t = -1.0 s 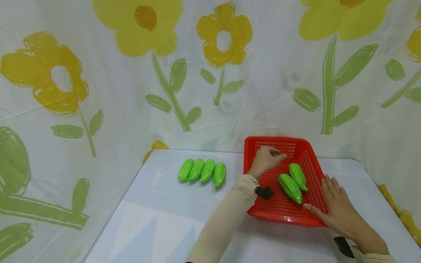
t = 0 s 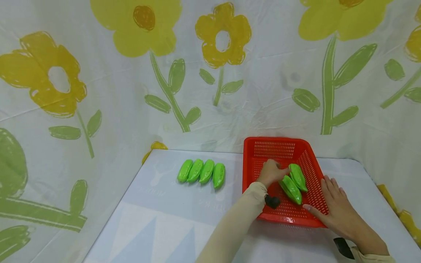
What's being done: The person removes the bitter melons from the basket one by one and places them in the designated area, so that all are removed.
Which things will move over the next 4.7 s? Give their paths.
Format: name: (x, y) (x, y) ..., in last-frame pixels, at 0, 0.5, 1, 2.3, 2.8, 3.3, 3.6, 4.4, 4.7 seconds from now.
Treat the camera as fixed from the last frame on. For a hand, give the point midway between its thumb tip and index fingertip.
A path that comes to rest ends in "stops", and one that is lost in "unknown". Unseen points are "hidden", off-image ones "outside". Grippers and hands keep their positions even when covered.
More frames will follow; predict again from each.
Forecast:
green toy bitter melon: (291, 189) (291, 189) (292, 190) (289, 188) (289, 182) (287, 178) (285, 176) (283, 170) (280, 167)
left hand: (285, 169) (287, 177) (288, 183) (283, 177) (287, 178) (284, 172) (283, 170) (280, 163) (277, 160)

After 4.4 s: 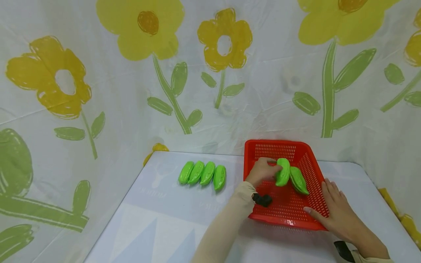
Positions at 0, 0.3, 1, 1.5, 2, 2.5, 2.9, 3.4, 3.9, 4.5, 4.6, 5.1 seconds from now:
green toy bitter melon: (283, 172) (280, 169) (271, 165) (258, 162) (247, 161) (237, 162) (235, 164) (233, 167) (232, 169) (231, 172) stops
left hand: (280, 165) (277, 162) (269, 158) (255, 156) (242, 153) (233, 155) (230, 157) (229, 160) (228, 163) (228, 166) stops

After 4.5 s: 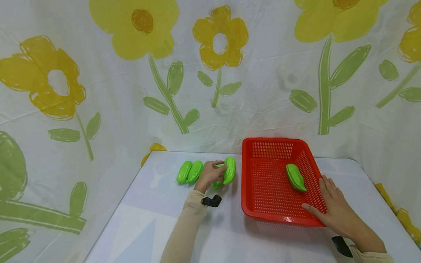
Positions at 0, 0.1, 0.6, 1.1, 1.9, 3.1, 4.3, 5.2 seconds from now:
left hand: (226, 165) (226, 165) (225, 166) (226, 167) (229, 170) (226, 165) (242, 143) (278, 145)

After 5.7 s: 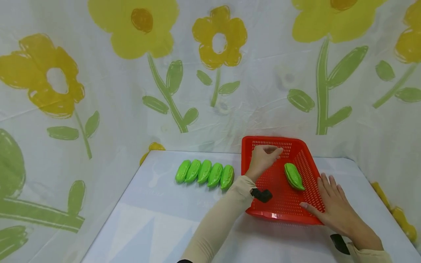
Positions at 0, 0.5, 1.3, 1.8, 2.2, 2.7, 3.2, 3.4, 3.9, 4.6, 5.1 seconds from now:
green toy bitter melon: (294, 176) (294, 176) (294, 176) (294, 175) (293, 176) (294, 175) (294, 175) (294, 175) (294, 176) (289, 173) (285, 170)
left hand: (282, 150) (285, 157) (288, 165) (291, 174) (291, 175) (292, 176) (292, 177) (293, 177) (294, 176) (290, 176) (284, 171)

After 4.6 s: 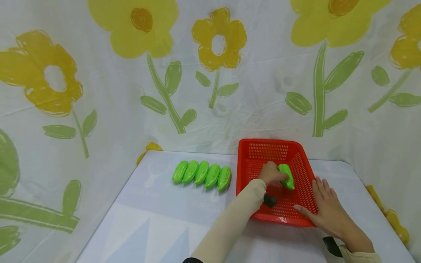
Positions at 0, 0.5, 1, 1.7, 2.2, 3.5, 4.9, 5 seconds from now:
green toy bitter melon: (286, 176) (282, 173) (279, 168) (269, 164) (257, 162) (219, 165) (192, 177) (190, 178)
left hand: (286, 179) (281, 174) (276, 168) (266, 163) (252, 161) (212, 164) (184, 177) (183, 179)

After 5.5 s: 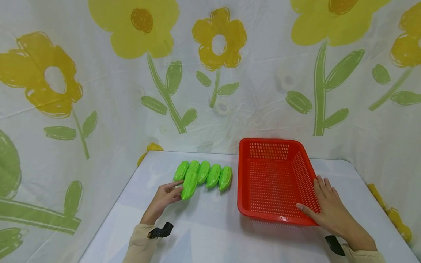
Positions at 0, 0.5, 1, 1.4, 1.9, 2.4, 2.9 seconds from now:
green toy bitter melon: (189, 186) (188, 190) (187, 193) (187, 195) stops
left hand: (182, 185) (181, 190) (180, 193) stops

